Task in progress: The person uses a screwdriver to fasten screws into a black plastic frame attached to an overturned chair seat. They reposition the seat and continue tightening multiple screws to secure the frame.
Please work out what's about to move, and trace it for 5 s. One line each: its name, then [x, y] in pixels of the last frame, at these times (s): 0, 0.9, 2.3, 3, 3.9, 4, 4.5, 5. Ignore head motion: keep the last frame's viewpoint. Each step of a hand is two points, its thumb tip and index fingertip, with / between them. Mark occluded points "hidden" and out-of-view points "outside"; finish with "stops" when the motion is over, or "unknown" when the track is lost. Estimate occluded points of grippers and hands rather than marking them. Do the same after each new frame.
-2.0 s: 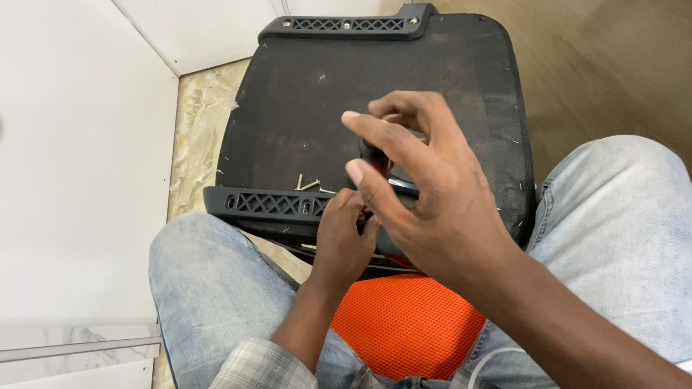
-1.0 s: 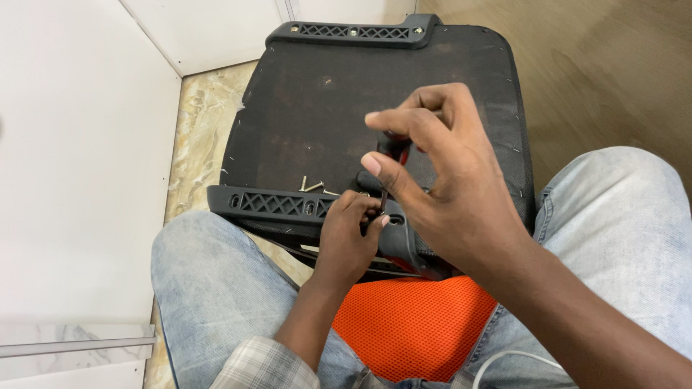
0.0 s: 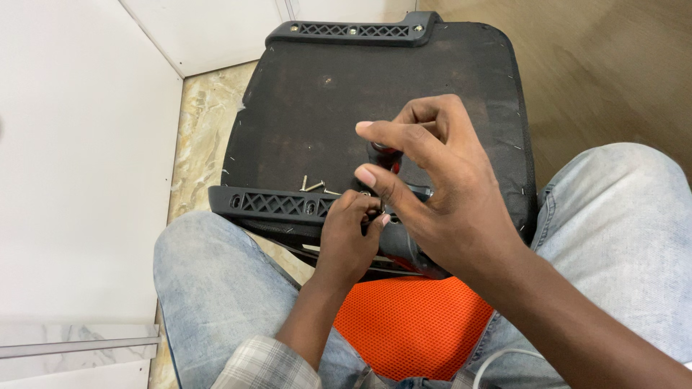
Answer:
right hand: [363, 174]/[361, 131] [392, 167]/[384, 120] [387, 166]/[380, 118] [370, 163]/[370, 124] [391, 157]/[383, 108] [385, 153]/[380, 113] [381, 155]/[378, 119] [387, 157]/[374, 122]

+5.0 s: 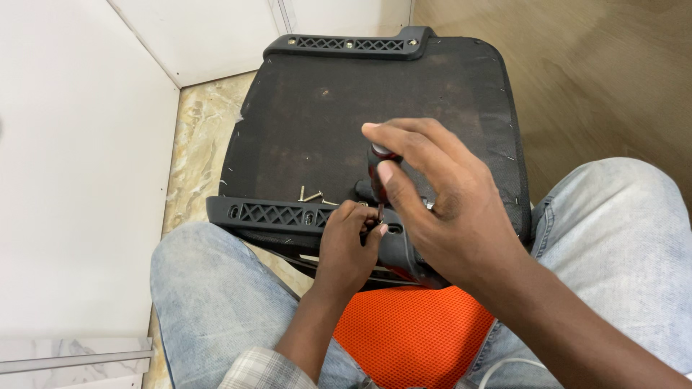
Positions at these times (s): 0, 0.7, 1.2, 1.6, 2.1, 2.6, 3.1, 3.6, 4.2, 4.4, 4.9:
red and black screwdriver: [377, 178] [383, 175] [377, 176] [386, 177] [394, 185] [449, 160] [446, 165] [456, 181] [487, 200] [480, 213] [443, 210]
left hand: [387, 228]/[380, 220] [388, 228]/[381, 219] [387, 227]/[381, 219] [385, 226]/[380, 219] [386, 226]/[383, 222] [367, 207]/[368, 207] [352, 201]/[349, 183] [352, 227]/[304, 209] [334, 216]/[291, 194] [324, 213]/[282, 189] [298, 205]/[269, 177]
right hand: [384, 171]/[372, 137] [385, 168]/[377, 129] [370, 184]/[365, 149] [380, 185]/[372, 151] [379, 183]/[383, 145] [474, 122]/[489, 91] [467, 135]/[470, 104] [483, 126]/[483, 102] [448, 133]/[456, 125] [423, 168]/[430, 152] [402, 200]/[408, 180]

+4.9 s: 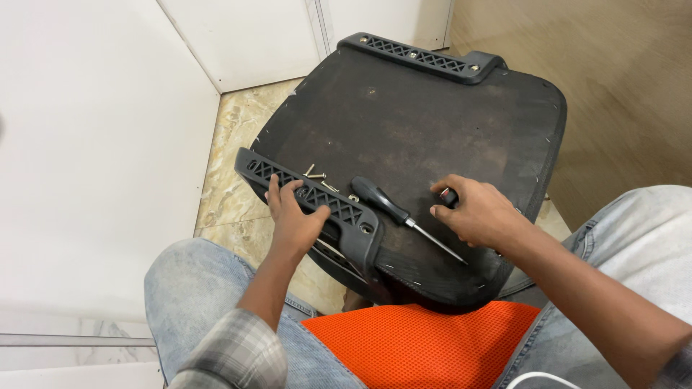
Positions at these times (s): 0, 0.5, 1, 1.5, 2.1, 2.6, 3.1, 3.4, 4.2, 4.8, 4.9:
red and black screwdriver: [474, 225] [464, 222] [473, 226] [491, 206] [495, 207] [503, 202] [499, 209] [490, 218] [491, 219] [480, 218] [477, 218]
black chair seat with armrests: [405, 162] [407, 163] [410, 160] [410, 155] [392, 151] [391, 148] [386, 154] [388, 149] [391, 144] stops
left hand: [326, 211]/[299, 182] [293, 184]/[256, 158] [435, 290]/[408, 220] [376, 286]/[377, 225] [308, 258]/[334, 210] [294, 246]/[323, 203] [289, 204]/[292, 177] [412, 222]/[377, 182] [427, 272]/[404, 211] [374, 277]/[369, 218] [356, 273]/[354, 215]
right hand: [433, 212]/[438, 192] [421, 216]/[426, 196] [419, 202]/[426, 186] [433, 179]/[436, 163] [438, 175]/[438, 154] [445, 172]/[446, 151] [443, 181]/[445, 164] [432, 188]/[434, 170] [428, 190]/[432, 174] [419, 193]/[423, 175] [414, 193]/[419, 175]

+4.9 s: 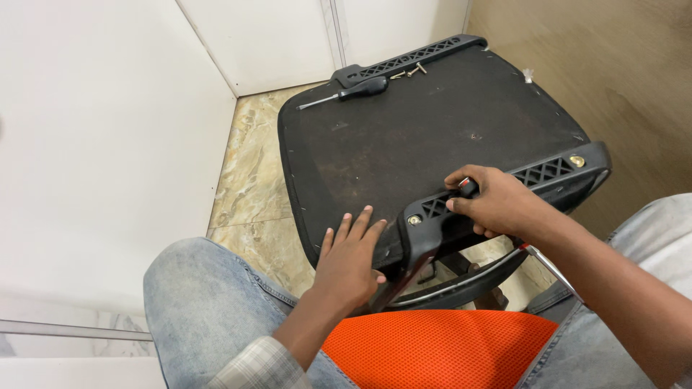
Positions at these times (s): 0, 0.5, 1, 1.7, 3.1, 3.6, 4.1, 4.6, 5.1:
red and black screwdriver: [510, 234] [507, 243] [508, 238] [541, 181] [540, 211] [530, 205] [520, 212] stops
silver screw: [577, 161] [577, 161] [577, 161] [577, 161] [488, 248] stops
left hand: [381, 280]/[382, 222] [312, 219]/[320, 187] [340, 212]/[322, 175] [473, 252]/[473, 225] [489, 257]/[484, 249] [490, 259]/[484, 249] [488, 259]/[480, 250] stops
right hand: [447, 205]/[451, 187] [444, 210]/[449, 192] [445, 212]/[450, 192] [540, 135]/[547, 109] [540, 190]/[555, 161] [533, 194]/[516, 148] [515, 196]/[504, 152] [509, 195]/[503, 137] [522, 194]/[517, 167]

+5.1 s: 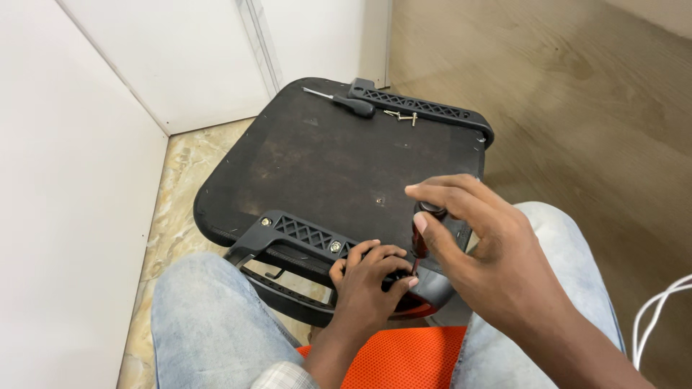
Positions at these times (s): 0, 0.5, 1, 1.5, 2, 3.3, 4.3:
red and black screwdriver: [422, 238] [425, 239] [423, 243] [428, 240] [425, 247] [432, 242] [439, 237]
right hand: [418, 225]/[413, 201] [415, 228]/[412, 195] [401, 241]/[400, 215] [422, 234]/[425, 187] [410, 248]/[400, 218] [423, 240]/[421, 210] [439, 229]/[437, 202]

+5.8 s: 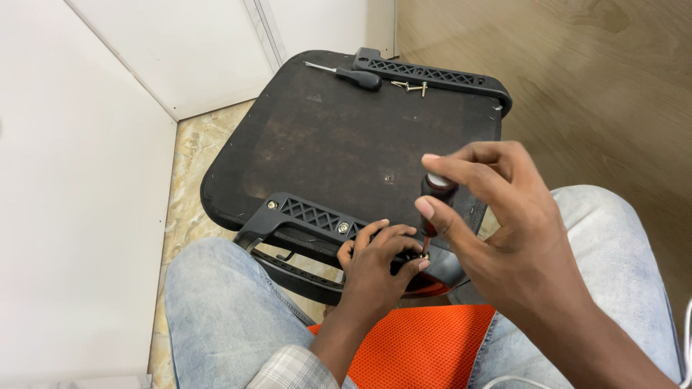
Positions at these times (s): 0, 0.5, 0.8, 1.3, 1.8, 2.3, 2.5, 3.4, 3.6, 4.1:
red and black screwdriver: [432, 215] [438, 213] [443, 212] [456, 218] [435, 207] [431, 213] [434, 212] [441, 215] [439, 210] [440, 217]
right hand: [425, 211]/[427, 164] [440, 198]/[435, 163] [447, 199]/[443, 162] [441, 201]/[449, 156] [437, 196]/[437, 155] [422, 207]/[420, 171] [439, 202]/[428, 162] [431, 204]/[434, 160] [440, 203]/[437, 158] [429, 220]/[421, 164]

